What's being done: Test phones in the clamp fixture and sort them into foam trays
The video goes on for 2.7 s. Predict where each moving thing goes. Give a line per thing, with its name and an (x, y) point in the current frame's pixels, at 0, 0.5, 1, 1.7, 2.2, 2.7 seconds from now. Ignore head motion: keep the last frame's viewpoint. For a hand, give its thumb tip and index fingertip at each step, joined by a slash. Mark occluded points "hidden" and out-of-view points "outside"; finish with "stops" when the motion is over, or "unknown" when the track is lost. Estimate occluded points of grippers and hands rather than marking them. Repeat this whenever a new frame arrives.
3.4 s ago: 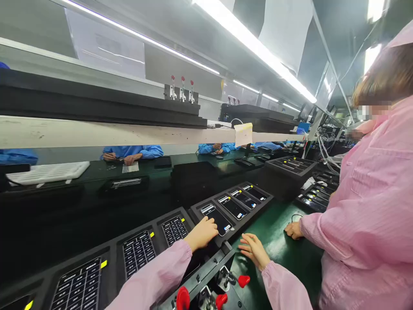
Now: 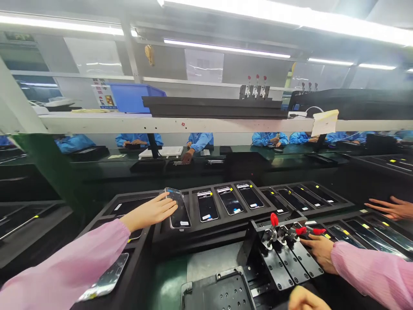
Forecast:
smartphone with white label: (178, 209) outside (216, 304) (221, 309) (251, 300) (251, 297)
red-handled toggle clamp lever: (274, 220) (274, 220) (274, 220) (274, 220) (274, 220) (270, 249)
black sliding phone holder: (216, 294) (216, 294) (216, 294) (216, 294) outside (254, 308)
left hand: (166, 209)/(179, 210) outside (180, 295)/(186, 278) (199, 286)/(201, 293) (228, 283)/(229, 299) (230, 276)/(234, 278)

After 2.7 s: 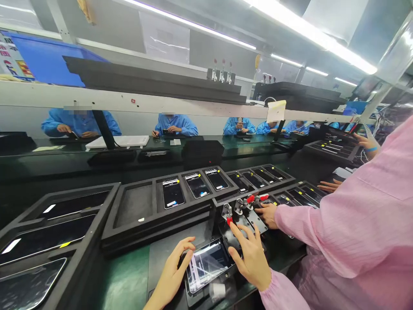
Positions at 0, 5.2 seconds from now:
left hand: (192, 251)/(196, 252) (188, 174)/(186, 171)
right hand: (234, 249)/(234, 225) (255, 204)/(257, 211)

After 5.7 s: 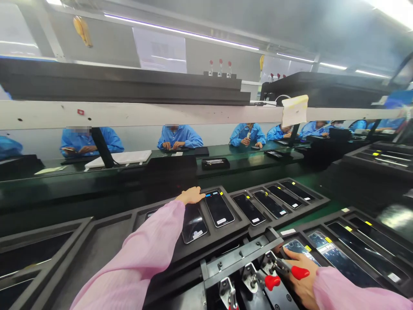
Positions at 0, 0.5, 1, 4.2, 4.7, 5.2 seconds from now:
red-handled toggle clamp lever: (272, 282) (272, 282) (272, 282) (259, 297) (259, 294) (265, 301)
left hand: (202, 195)/(200, 191) (206, 185)/(204, 179) outside outside outside outside

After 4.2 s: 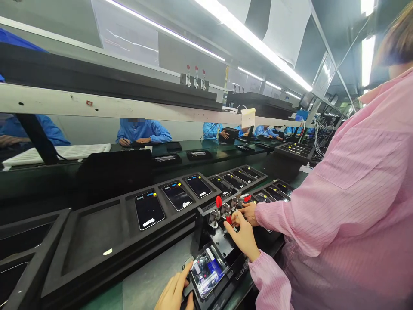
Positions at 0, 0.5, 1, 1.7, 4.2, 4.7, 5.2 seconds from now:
smartphone with white label: (208, 270) (207, 271) (208, 271) (223, 260) hidden hidden (221, 259)
red-handled toggle clamp lever: (228, 220) (228, 219) (231, 220) (236, 203) stops
red-handled toggle clamp lever: (247, 199) (247, 199) (247, 199) (248, 211) (241, 212) stops
black sliding phone holder: (210, 279) (209, 280) (211, 280) (225, 268) hidden hidden (223, 268)
left hand: (188, 290)/(191, 263) (187, 289)/(188, 261) (188, 289)/(190, 261) (205, 275)/(211, 255) unknown
right hand: (227, 222)/(232, 222) (229, 221)/(232, 222) (231, 220)/(234, 220) (252, 218)/(249, 208) (245, 219)/(248, 224) (262, 241)/(259, 231) (240, 216)/(242, 221)

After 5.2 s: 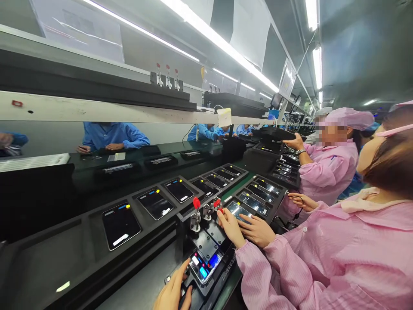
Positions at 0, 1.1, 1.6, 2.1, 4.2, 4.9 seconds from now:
smartphone with white label: (206, 263) (179, 297) outside (46, 267) stops
smartphone with yellow sticker: (121, 225) (121, 225) (121, 225) (121, 225) (82, 231) outside
red-handled toggle clamp lever: (223, 211) (227, 196) stops
black sliding phone holder: (208, 271) outside outside outside stops
left hand: (187, 284)/(188, 261) outside/(141, 309) unknown
right hand: (221, 216)/(223, 220) (204, 269)/(208, 276) (171, 298)/(160, 296) (173, 304)/(146, 293) (95, 249)/(94, 244) outside

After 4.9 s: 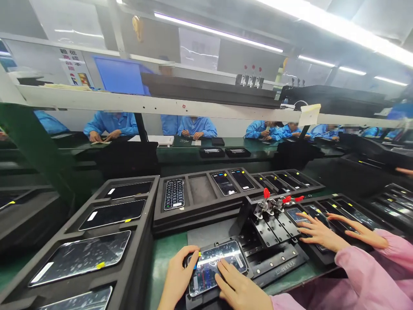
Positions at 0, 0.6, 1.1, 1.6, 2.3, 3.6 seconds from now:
smartphone with yellow sticker: (217, 266) (236, 258) (244, 254) stops
red-handled toggle clamp lever: (267, 193) (267, 193) (269, 203) (262, 219) stops
black sliding phone holder: (219, 276) (244, 269) (254, 263) (251, 261) (251, 258) (254, 258)
left hand: (199, 250)/(202, 250) (221, 248)/(222, 255) (232, 242)/(233, 249) (227, 246)/(228, 232) (228, 246)/(229, 235) (234, 284)/(230, 236)
right hand: (222, 293)/(216, 275) (265, 235)/(261, 222) (277, 209)/(271, 202) (298, 234)/(284, 225) unknown

